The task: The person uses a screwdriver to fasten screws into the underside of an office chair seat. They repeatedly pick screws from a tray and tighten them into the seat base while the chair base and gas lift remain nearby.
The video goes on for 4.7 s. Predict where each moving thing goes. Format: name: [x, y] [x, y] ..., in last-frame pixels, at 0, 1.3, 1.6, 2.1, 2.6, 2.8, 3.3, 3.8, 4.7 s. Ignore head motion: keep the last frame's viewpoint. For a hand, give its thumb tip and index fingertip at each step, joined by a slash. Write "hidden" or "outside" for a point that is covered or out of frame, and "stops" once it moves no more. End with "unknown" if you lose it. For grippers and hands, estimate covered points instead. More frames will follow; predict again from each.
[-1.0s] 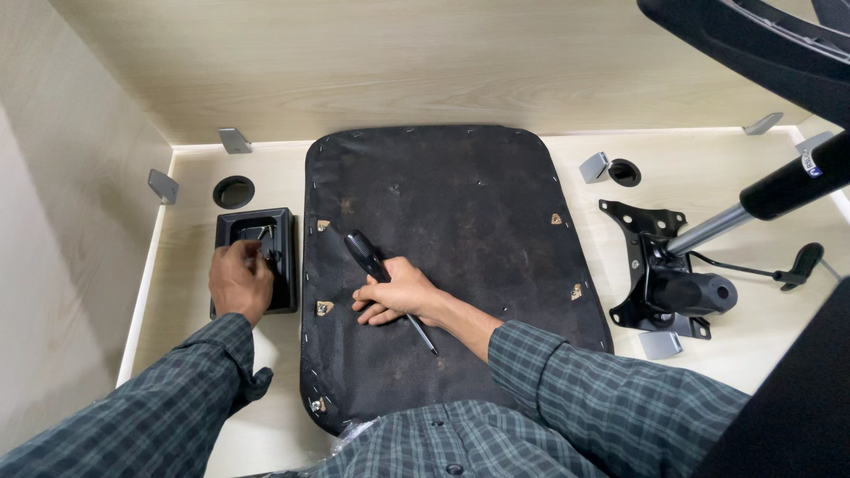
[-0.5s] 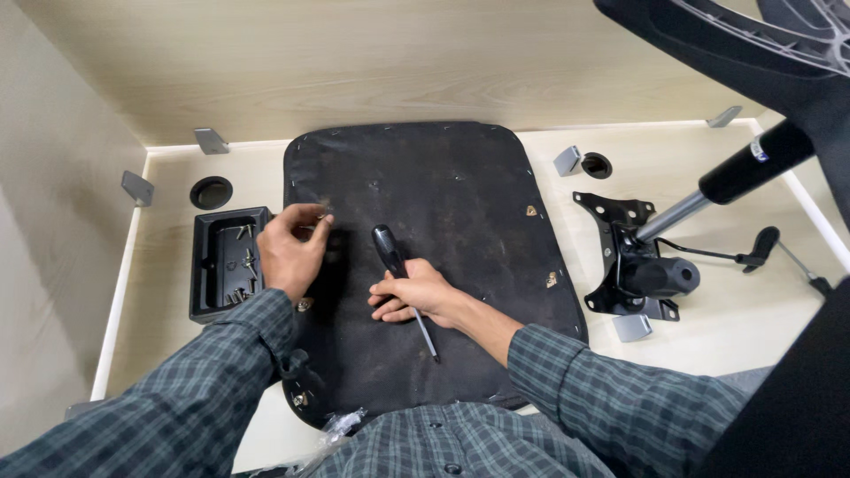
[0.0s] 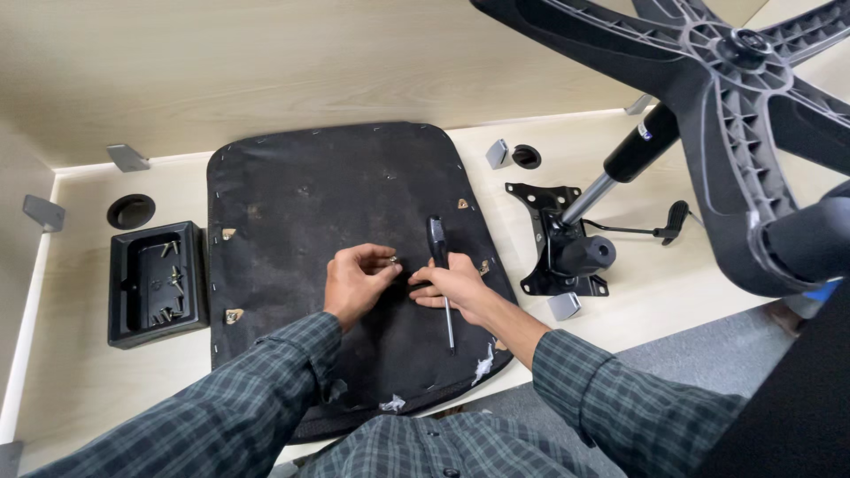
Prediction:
black-handled screwdriver: [442, 272] [516, 266] [534, 264] [537, 265] [535, 263] [535, 262] [538, 259] [532, 250] [541, 219]
small metal screw: [396, 260] [474, 277] [495, 275] [502, 276] [502, 275] [501, 272] [502, 271] [500, 269] [503, 264]
left hand: [396, 266]/[390, 251] [473, 284]/[460, 269] [482, 284]/[482, 264] [496, 281]/[495, 267] [502, 279]/[500, 267] [497, 277]/[496, 263] [495, 284]/[493, 264] [505, 271]/[506, 258] [507, 272]/[500, 261]
right hand: [418, 272]/[428, 272] [481, 271]/[506, 264] [500, 268]/[522, 260] [506, 269]/[526, 264] [505, 268]/[518, 264] [505, 264]/[520, 259] [507, 263]/[525, 256] [505, 265]/[520, 259] [520, 211]/[516, 219]

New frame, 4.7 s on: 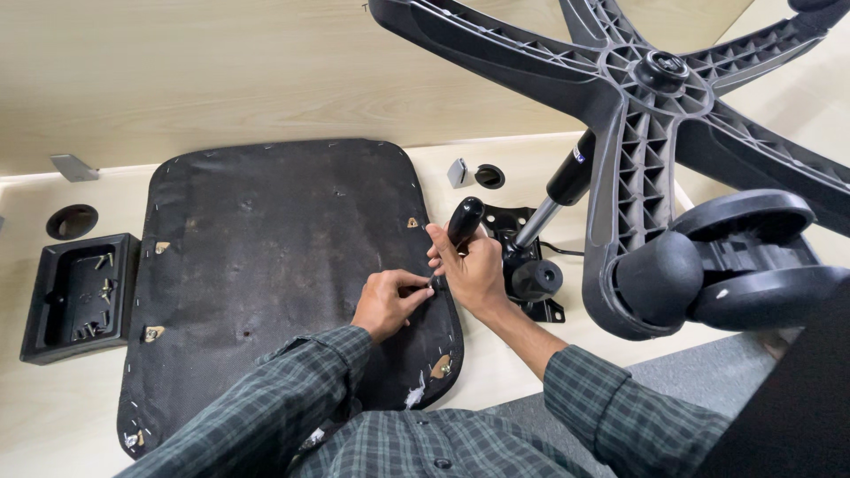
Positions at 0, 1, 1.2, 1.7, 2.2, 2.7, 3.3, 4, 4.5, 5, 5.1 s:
black-handled screwdriver: [454, 239] [443, 241] [447, 242] [437, 241] [439, 254] [438, 244] [443, 258] [440, 270] stops
right hand: [430, 230]/[433, 239] [423, 244]/[435, 241] [421, 246]/[439, 240] [421, 246]/[422, 236] [412, 254]/[431, 250] [416, 245]/[433, 242] [425, 263]/[440, 270] [426, 281]/[434, 283] [423, 282]/[432, 282] stops

